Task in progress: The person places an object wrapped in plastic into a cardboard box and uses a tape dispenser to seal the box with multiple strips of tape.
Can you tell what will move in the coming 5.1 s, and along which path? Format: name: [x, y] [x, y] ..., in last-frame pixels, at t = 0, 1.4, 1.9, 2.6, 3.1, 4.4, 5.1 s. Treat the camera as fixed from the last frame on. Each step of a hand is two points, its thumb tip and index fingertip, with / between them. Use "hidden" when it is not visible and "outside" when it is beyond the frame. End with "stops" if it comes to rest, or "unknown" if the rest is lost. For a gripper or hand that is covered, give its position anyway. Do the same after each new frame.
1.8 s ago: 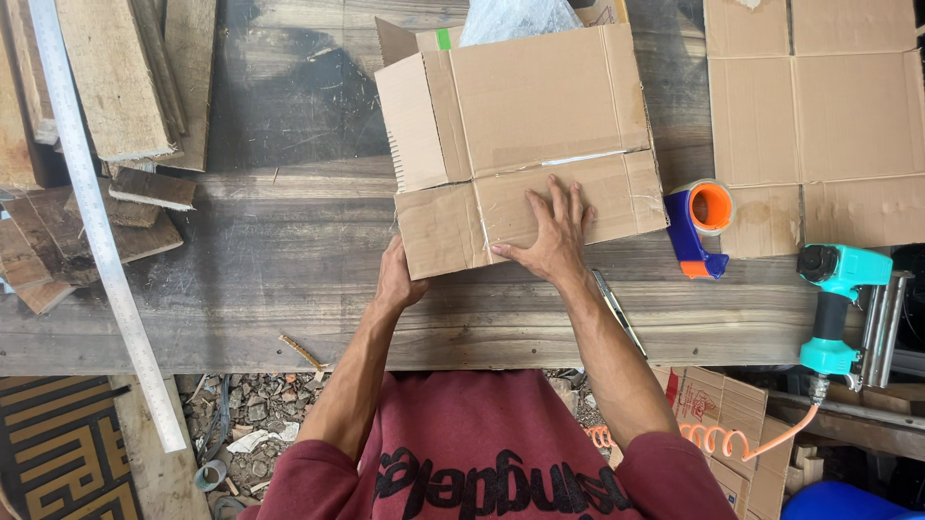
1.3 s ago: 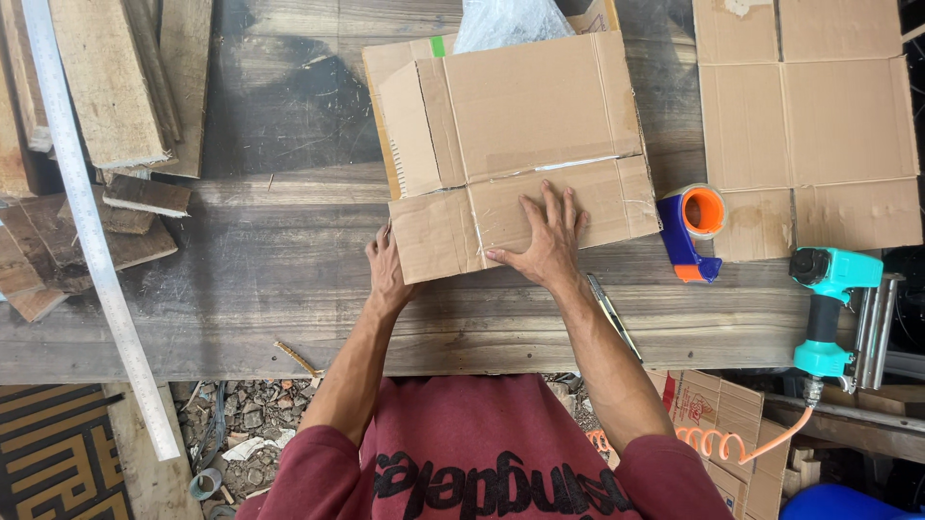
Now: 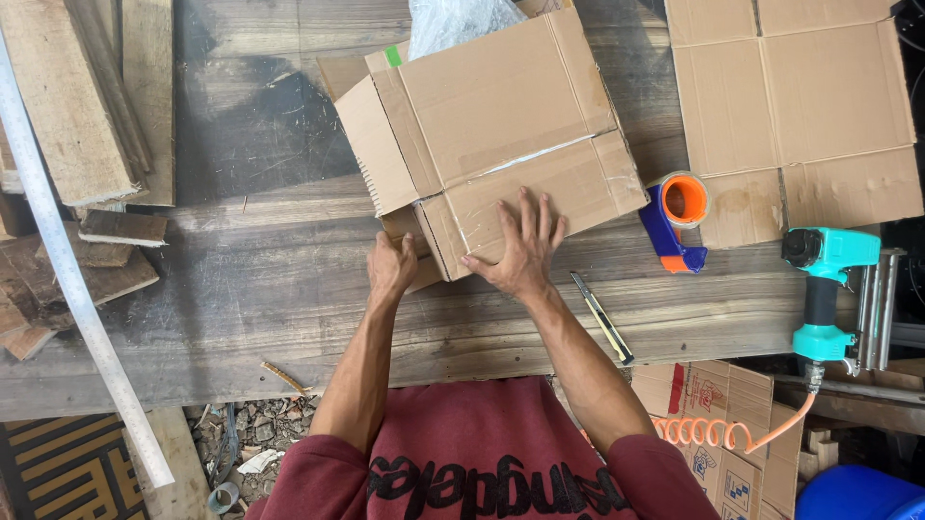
brown cardboard box: [488, 144] [535, 131] [541, 133] [544, 120] [548, 121] [476, 110] [476, 112]
object wrapped in bubble wrap: [460, 23] [429, 62] [422, 57] [410, 36] [408, 37] [316, 130] [318, 142]
left hand: [411, 238]/[398, 247] [536, 252]/[522, 253] [469, 218]/[442, 182] [480, 220]/[465, 175] [442, 206]/[434, 126] [488, 226]/[488, 178] [514, 224]/[518, 176]
right hand: [465, 258]/[498, 204] [476, 247]/[479, 182] [502, 229]/[477, 182] [490, 225]/[474, 181] [489, 222]/[476, 184] [507, 254]/[501, 189] [572, 210]/[557, 199]

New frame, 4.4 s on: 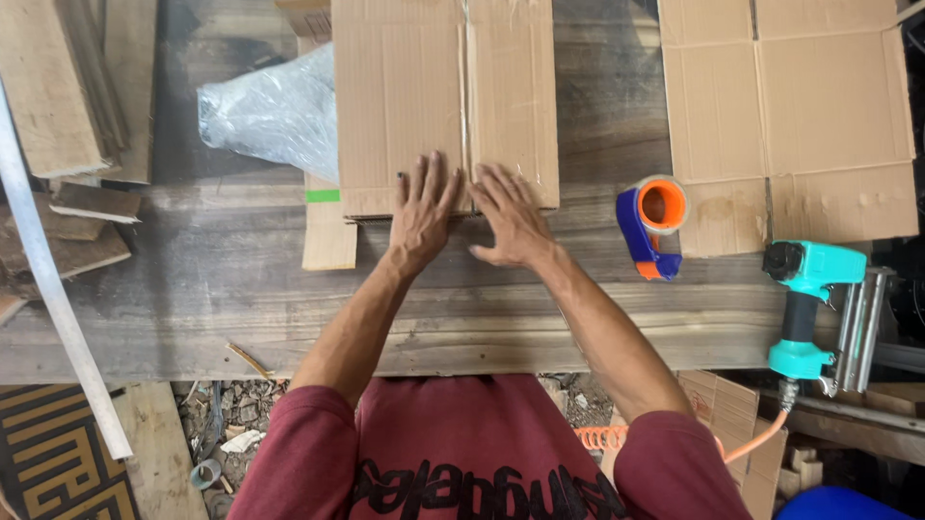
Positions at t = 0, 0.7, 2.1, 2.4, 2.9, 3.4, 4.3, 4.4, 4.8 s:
blue and orange tape dispenser: [652, 224] [652, 224] [618, 223] [619, 240] [625, 252] [609, 231] [612, 255] stops
object wrapped in bubble wrap: [275, 113] [278, 125] [278, 125] [278, 125] [278, 125] [278, 125] [278, 125] [281, 131] [279, 135]
left hand: [456, 220]/[457, 172] [483, 220]/[488, 171] [525, 215]/[512, 155] [507, 219]/[507, 168] [517, 235]/[504, 184] [510, 226]/[501, 186] [407, 229]/[357, 201] [406, 226]/[352, 197] [412, 220]/[351, 192]
right hand: [473, 250]/[469, 183] [542, 209]/[526, 197] [581, 235]/[601, 203] [597, 225]/[629, 188] [598, 234]/[636, 192] [567, 246]/[574, 207] [533, 213]/[536, 181] [533, 214]/[537, 183] [555, 196]/[561, 169]

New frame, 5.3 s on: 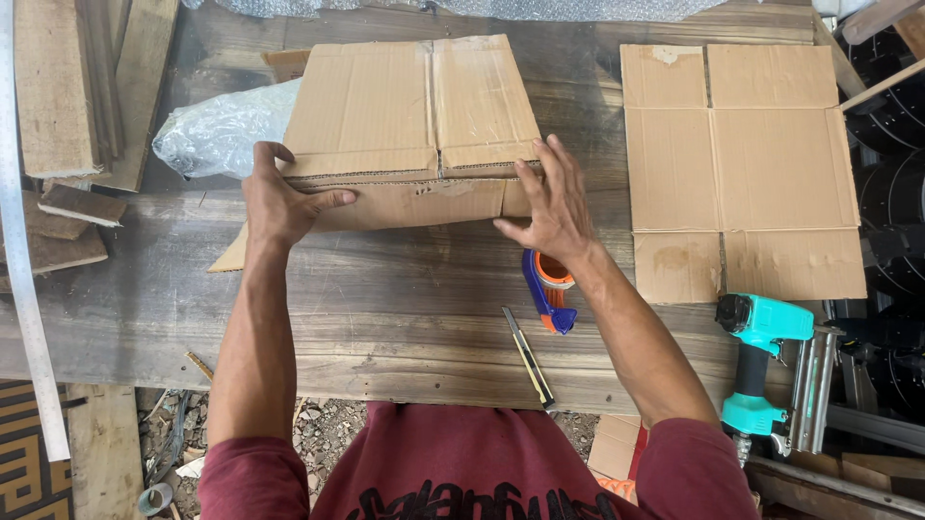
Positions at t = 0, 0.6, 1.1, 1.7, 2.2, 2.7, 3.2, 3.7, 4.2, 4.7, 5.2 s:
brown cardboard box: [409, 133] [386, 123] [377, 125] [382, 127] [411, 148] [419, 158] [396, 140] stops
blue and orange tape dispenser: [549, 285] [549, 285] [549, 285] [549, 285] [549, 266] [510, 296] [510, 287] [535, 263] [535, 259] [494, 223] [386, 231]
object wrapped in bubble wrap: [225, 133] [199, 119] [183, 97] [186, 98] [226, 139] [243, 156] [234, 146] stops
left hand: [359, 201]/[291, 159] [406, 177]/[394, 134] [409, 198]/[419, 102] [435, 210]/[459, 119] [444, 225]/[478, 173] [460, 226]/[484, 198] [441, 244]/[438, 217] [492, 308]/[512, 294] [499, 311]/[507, 298] [455, 327]/[461, 319] [390, 312]/[395, 304]
right hand: [494, 221]/[516, 160] [498, 194]/[494, 125] [499, 198]/[495, 114] [491, 207]/[496, 123] [530, 311]/[549, 271] [523, 336]/[517, 313] [505, 322]/[515, 300] [536, 243]/[544, 248] [540, 234]/[548, 241] [500, 197]/[507, 206] [372, 228]/[392, 212]

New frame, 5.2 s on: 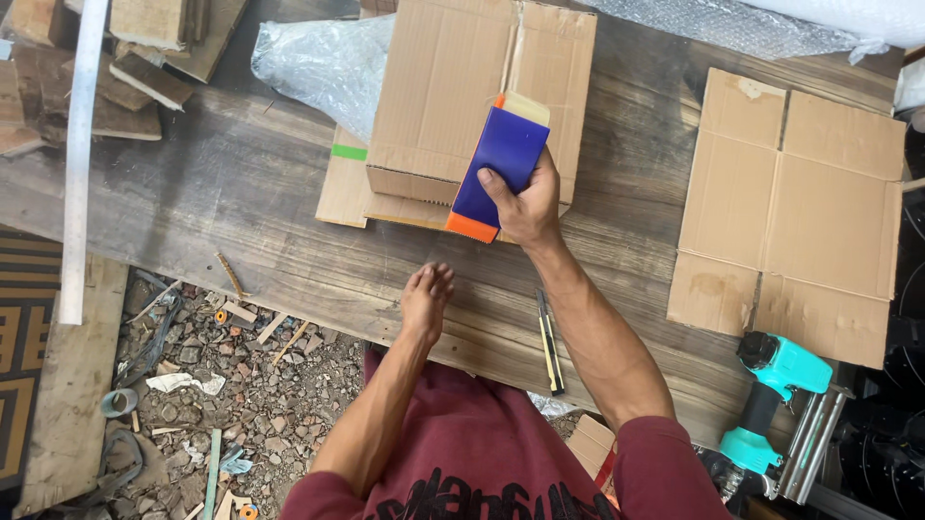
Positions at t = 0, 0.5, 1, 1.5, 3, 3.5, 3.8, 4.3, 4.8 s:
brown cardboard box: [481, 107] [481, 107] [477, 99] [475, 97] [475, 74] [478, 79] [478, 79] [480, 66] [487, 68]
blue and orange tape dispenser: [500, 166] [509, 202] [517, 172] [501, 152] [516, 103] [519, 104] [517, 91] [506, 78] [513, 81]
left hand: [430, 268]/[434, 262] [464, 251]/[469, 246] [470, 214]/[476, 212] [475, 212]/[477, 208] [457, 189]/[459, 164] [461, 190]/[467, 168] [449, 201]/[471, 171] [449, 200]/[469, 169] [493, 216]/[502, 174]
right hand: [478, 163]/[500, 153] [487, 226]/[512, 205] [503, 202]/[524, 184] [488, 175]/[509, 155] [505, 115]/[521, 106] [509, 112]/[526, 108] [511, 88]/[525, 85] [495, 58]/[511, 63] [499, 65]/[516, 66]

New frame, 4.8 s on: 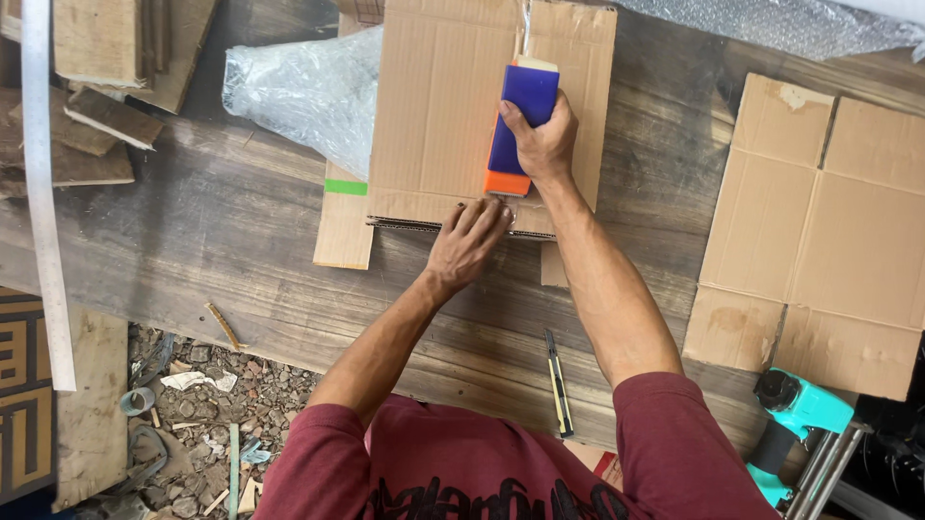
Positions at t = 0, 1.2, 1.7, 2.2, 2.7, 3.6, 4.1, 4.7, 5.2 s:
brown cardboard box: [491, 116] [492, 101] [487, 122] [468, 181] [470, 176] [468, 170] [468, 163] [470, 173] [466, 182]
blue and orange tape dispenser: [522, 124] [535, 22] [530, 48] [516, 122] [546, 61] [564, 9] outside outside [660, 109]
object wrapped in bubble wrap: [306, 92] [306, 92] [304, 96] [290, 127] [280, 129] stops
left hand: [499, 252]/[509, 213] [522, 193]/[512, 165] [525, 184]/[511, 147] [497, 246]/[487, 203] [506, 245]/[489, 200] [559, 142]/[521, 96] [562, 149]/[527, 85] [556, 153]/[531, 88] [561, 148]/[555, 79]
right hand: [504, 103]/[525, 97] outside [508, 16]/[539, 26] [501, 92]/[529, 107] [531, 21]/[550, 41] outside outside [528, 7]/[562, 9] [623, 112]/[656, 102]

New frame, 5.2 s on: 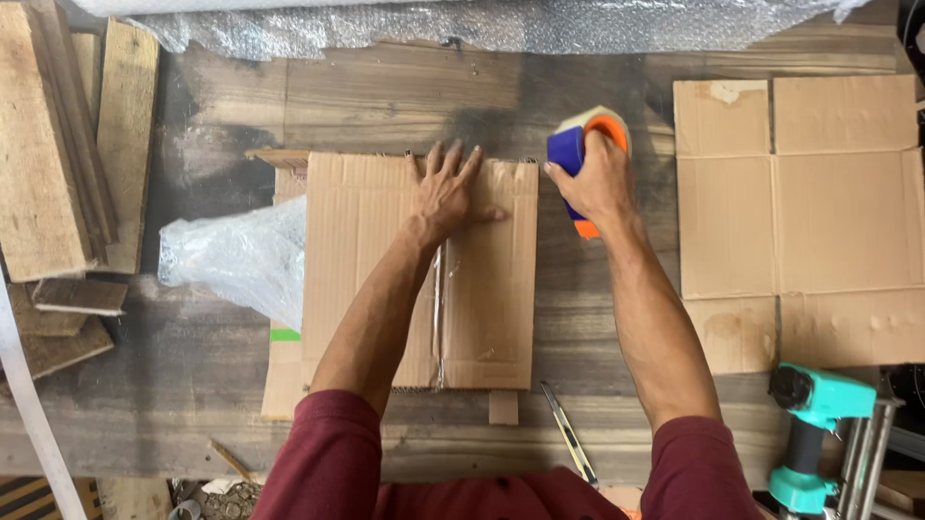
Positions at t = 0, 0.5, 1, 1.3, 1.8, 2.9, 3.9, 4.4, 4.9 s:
brown cardboard box: [419, 272] [422, 284] [417, 289] [420, 291] [406, 275] [406, 284] stops
blue and orange tape dispenser: [587, 156] [603, 317] [588, 386] [580, 403] [591, 393] [595, 372] [600, 346] [596, 363] [552, 455]
left hand: [502, 217]/[478, 152] [520, 391]/[488, 321] [496, 390]/[502, 390] [513, 373]/[510, 369] [521, 352]/[515, 348] [539, 365]/[521, 341] [563, 400]/[564, 389] [507, 406]/[505, 397] [501, 343]/[497, 336]
right hand: [552, 168]/[581, 149] [577, 304]/[601, 298] [564, 385]/[586, 375] [559, 402]/[579, 392] [580, 387]/[592, 384] [604, 352]/[611, 358] [622, 312]/[613, 318] [605, 348]/[611, 355] [543, 506]/[560, 470]

